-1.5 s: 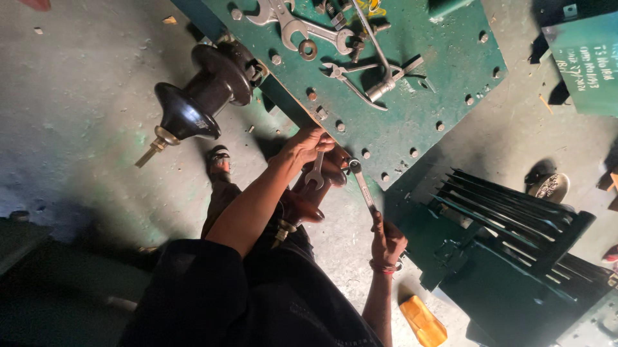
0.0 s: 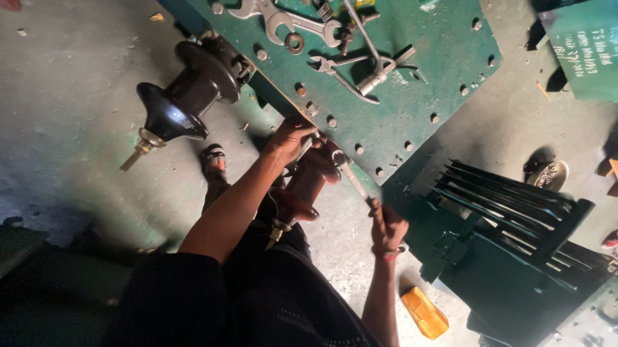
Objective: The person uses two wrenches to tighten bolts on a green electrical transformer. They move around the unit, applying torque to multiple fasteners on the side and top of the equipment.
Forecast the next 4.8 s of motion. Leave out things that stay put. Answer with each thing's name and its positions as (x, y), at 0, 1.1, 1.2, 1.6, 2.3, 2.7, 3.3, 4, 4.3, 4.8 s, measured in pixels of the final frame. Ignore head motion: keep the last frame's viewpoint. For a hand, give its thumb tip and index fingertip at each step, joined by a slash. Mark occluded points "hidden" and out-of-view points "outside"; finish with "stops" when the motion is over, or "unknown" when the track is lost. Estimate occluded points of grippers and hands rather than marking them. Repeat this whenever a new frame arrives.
long double-ended ring spanner: (370, 202) (386, 128) (381, 141) (354, 176) (384, 102) (376, 92) (394, 84) (399, 124) (386, 151) (369, 79)
open-ended steel wrench: (303, 151) hidden hidden hidden hidden hidden hidden (268, 139) (256, 112) (225, 50)
left hand: (316, 128)/(317, 126) (336, 109)/(319, 95) (336, 109)/(321, 100) (332, 112)/(314, 114) (323, 115)/(308, 112) (306, 99)/(295, 103) (340, 74)/(303, 76) (293, 106)/(293, 105) (285, 83)/(275, 75) (284, 60)/outside
right hand: (374, 200)/(372, 212) (379, 127)/(410, 139) (373, 139)/(398, 156) (354, 175)/(362, 183) (370, 112)/(405, 102) (356, 95)/(397, 83) (368, 88)/(411, 79) (388, 123)/(407, 133) (363, 150)/(382, 165) (327, 92)/(365, 103)

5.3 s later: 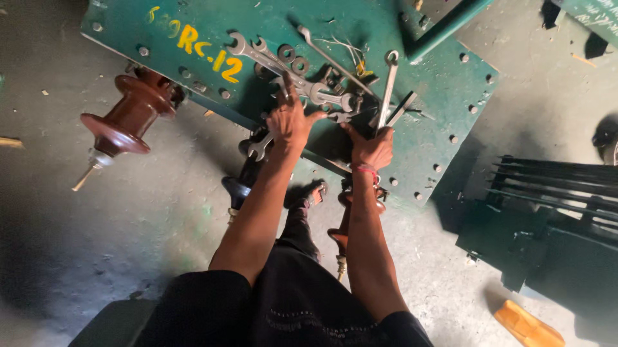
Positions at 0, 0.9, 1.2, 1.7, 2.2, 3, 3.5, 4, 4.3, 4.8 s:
long double-ended ring spanner: (382, 118) (396, 236) (388, 237) (387, 225) (405, 206) (402, 137) (385, 175) stops
open-ended steel wrench: (271, 133) (334, 205) (339, 191) (333, 195) (322, 187) (301, 166) (348, 187) (302, 163) (341, 188) (340, 177)
left hand: (325, 115)/(283, 72) (343, 164)/(344, 172) (336, 149)/(342, 157) (343, 152)/(347, 160) (337, 155)/(340, 154) (328, 145)/(330, 144) (341, 153)/(346, 154) (325, 144)/(329, 144) (334, 153)/(338, 151) (333, 133)/(339, 141)
right hand: (341, 124)/(378, 135) (377, 228)/(380, 251) (374, 228)/(376, 252) (376, 217)/(380, 239) (402, 196)/(404, 210) (386, 141)/(412, 139) (374, 163)/(383, 172) (366, 160)/(378, 166) (366, 161)/(377, 171) (362, 163)/(380, 175)

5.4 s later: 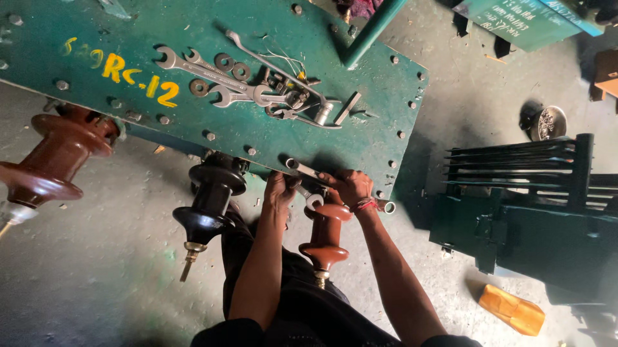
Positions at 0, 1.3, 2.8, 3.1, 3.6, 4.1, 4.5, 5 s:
open-ended steel wrench: (302, 190) (275, 201) (255, 185) (300, 209) (258, 187) (257, 192) (290, 206) (302, 209)
left hand: (282, 152)/(290, 156) (283, 171)/(284, 167) (272, 166)/(272, 167) (291, 180)/(290, 170) (276, 169)/(278, 169) (271, 169)/(273, 169) (285, 174)/(285, 168) (294, 182)/(295, 175)

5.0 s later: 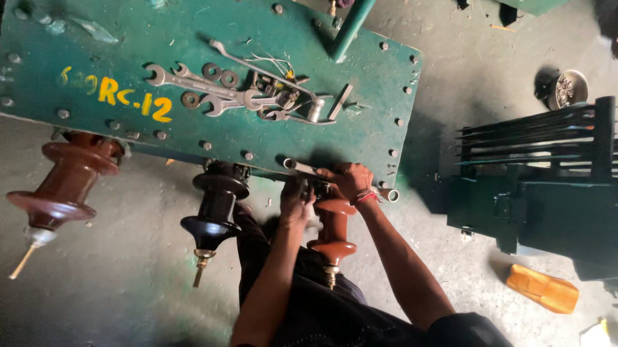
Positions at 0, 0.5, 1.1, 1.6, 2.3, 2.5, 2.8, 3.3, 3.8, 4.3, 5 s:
open-ended steel wrench: (308, 205) (266, 189) (301, 195) (307, 189) (305, 190) (306, 190) (299, 194) (297, 203) (261, 200) (304, 203) (302, 210)
left hand: (297, 180)/(298, 173) (280, 166)/(283, 165) (281, 156)/(289, 163) (280, 162)/(285, 161) (281, 157)/(287, 161) (281, 162)/(285, 162) (283, 157)/(290, 162) (291, 167)/(296, 170) (271, 171)/(275, 168) (288, 180)/(285, 170) (293, 180)/(294, 173)

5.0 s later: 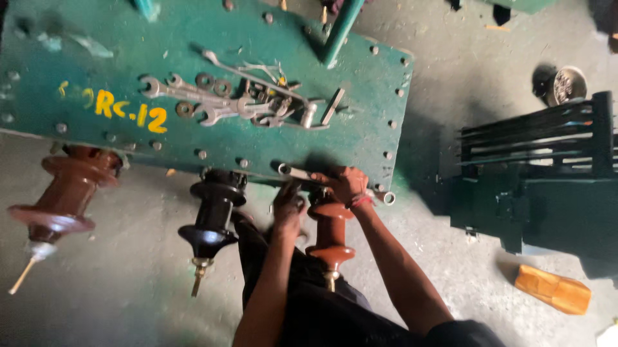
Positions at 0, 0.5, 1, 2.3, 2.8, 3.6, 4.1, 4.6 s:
open-ended steel wrench: (300, 215) (258, 198) (274, 209) (280, 206) (292, 209) (259, 199) (288, 210) (284, 208)
left hand: (290, 185)/(292, 178) (268, 174)/(272, 175) (276, 183)/(278, 174) (280, 181)/(278, 171) (286, 184)/(285, 178) (270, 174)/(273, 173) (280, 181)/(282, 173) (279, 177)/(278, 172)

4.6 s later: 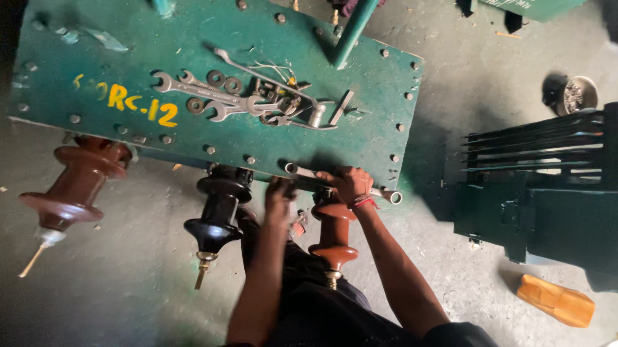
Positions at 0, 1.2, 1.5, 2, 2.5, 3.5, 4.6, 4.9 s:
long double-ended ring spanner: (342, 182) (349, 154) (318, 219) (324, 215) (347, 167) (318, 227) (347, 167) (345, 190)
left hand: (284, 176)/(284, 171) (293, 158)/(290, 168) (288, 159)/(286, 164) (293, 158)/(290, 165) (293, 157)/(289, 166) (298, 161)/(296, 167) (291, 172)/(285, 172) (291, 160)/(290, 165)
right hand: (317, 174)/(338, 182) (319, 158)/(345, 161) (313, 199)/(322, 205) (313, 196)/(326, 183) (314, 167)/(347, 169) (311, 219)/(315, 238) (331, 173)/(361, 168) (330, 185)/(359, 193)

